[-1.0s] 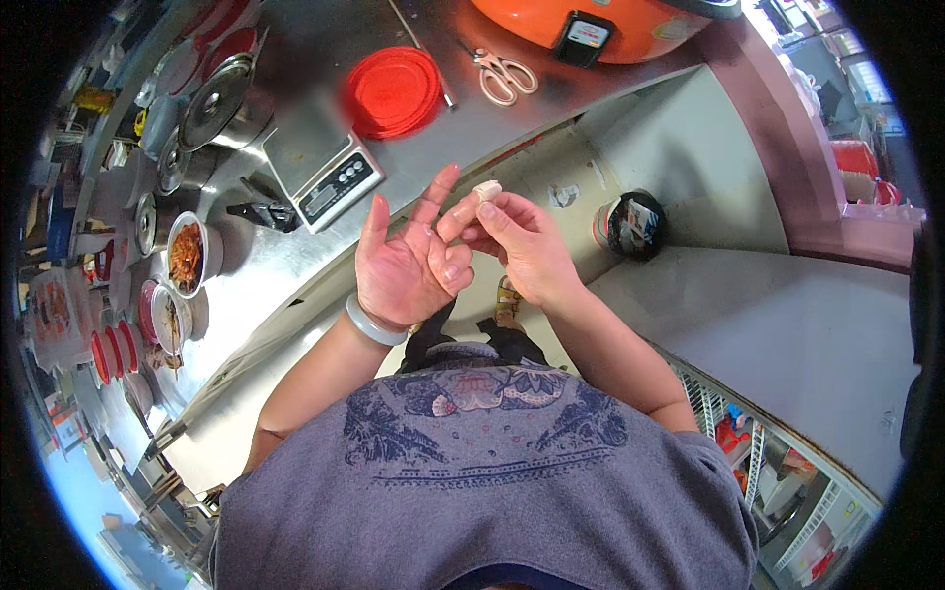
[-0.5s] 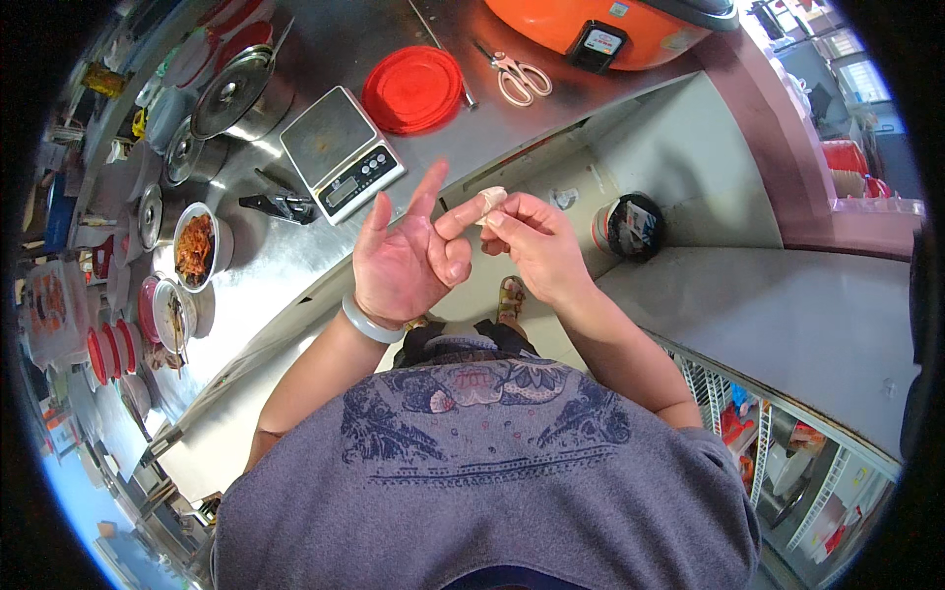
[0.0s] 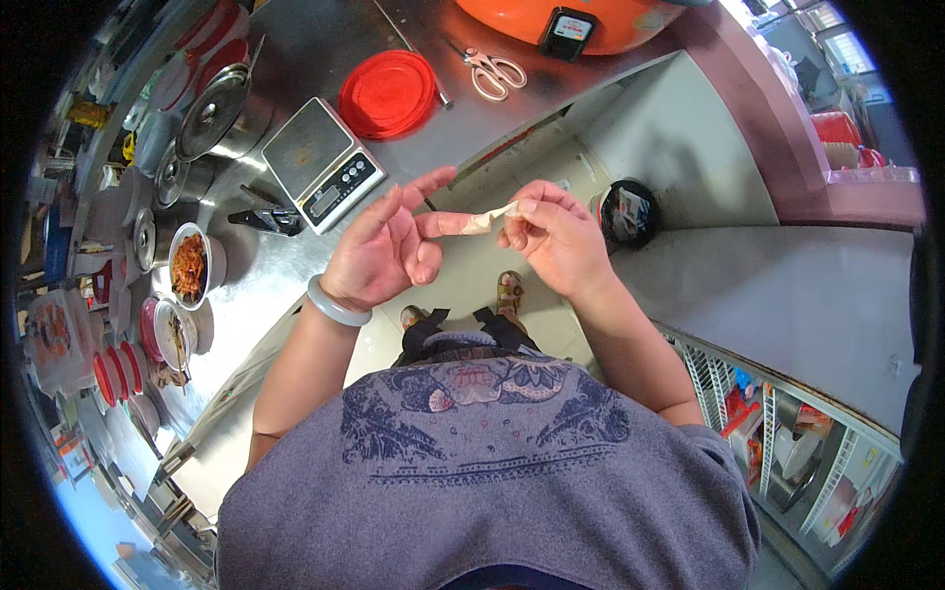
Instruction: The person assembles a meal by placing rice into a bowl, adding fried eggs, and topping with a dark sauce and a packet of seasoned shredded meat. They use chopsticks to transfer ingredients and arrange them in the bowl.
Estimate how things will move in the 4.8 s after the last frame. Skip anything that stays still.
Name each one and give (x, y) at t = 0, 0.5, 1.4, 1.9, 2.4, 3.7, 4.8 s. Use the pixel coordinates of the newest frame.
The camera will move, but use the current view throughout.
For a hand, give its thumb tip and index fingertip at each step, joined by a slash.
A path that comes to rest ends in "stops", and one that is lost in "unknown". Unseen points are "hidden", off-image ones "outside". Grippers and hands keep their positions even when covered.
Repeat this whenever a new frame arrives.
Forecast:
white bowl of orange shredded food: (192, 265) (192, 265) (192, 265) (192, 255) (205, 236) stops
black kitchen tool: (267, 221) (267, 221) (267, 221) (267, 221) (264, 182) (262, 198) (262, 198)
left hand: (388, 179)/(448, 174) (395, 188)/(431, 165) (307, 308)/(294, 301) (212, 299)/(207, 292) (245, 282)/(247, 270) (755, 300)/(757, 303) (243, 450)/(232, 424)
right hand: (526, 200)/(515, 203) (605, 210)/(604, 215) (614, 107)/(602, 75) unknown

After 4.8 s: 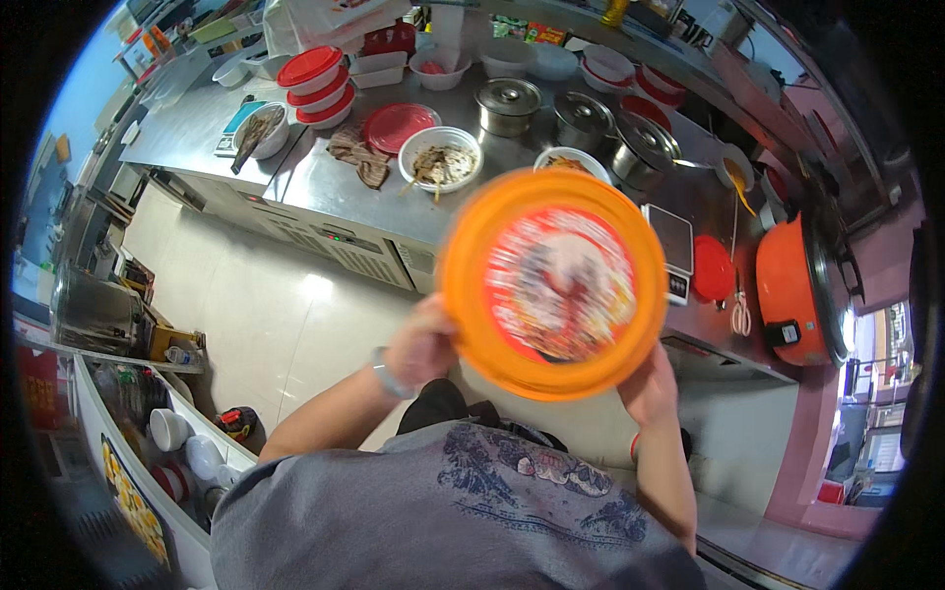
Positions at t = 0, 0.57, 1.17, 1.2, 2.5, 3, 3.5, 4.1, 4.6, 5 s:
orange lid with printed label: (554, 283) (288, 239) (378, 199) (377, 197) (447, 169) (460, 164) (465, 169) (362, 79) (331, 152) (331, 152)
large white bowl of shredded cucumber: (554, 295) (299, 249) (389, 210) (388, 208) (448, 171) (456, 161) (460, 166) (457, 156) stops
sauce-stained white bowl with chopsticks: (440, 159) (438, 168) (681, 143) (695, 150) (698, 187) stops
metal serving tongs: hidden hidden hidden hidden hidden hidden hidden (444, 137) (454, 155) (456, 149)
left hand: (447, 333)/(473, 305) (238, 284)/(248, 279) (325, 239)/(339, 229) (329, 237)/(343, 225) (379, 167)/(385, 160) (410, 129)/(408, 129) (413, 126)/(415, 139) (315, 98)/(316, 81) (361, 196)/(360, 166) (414, 179)/(407, 168)
right hand: (649, 341)/(629, 323) (473, 177)/(473, 182) (700, 175)/(697, 177) (717, 183)/(715, 185) (523, 163)/(529, 159) (497, 149)/(514, 157) (503, 146)/(523, 161) (511, 163)/(523, 144) (437, 158)/(442, 135) (430, 170)/(433, 145)

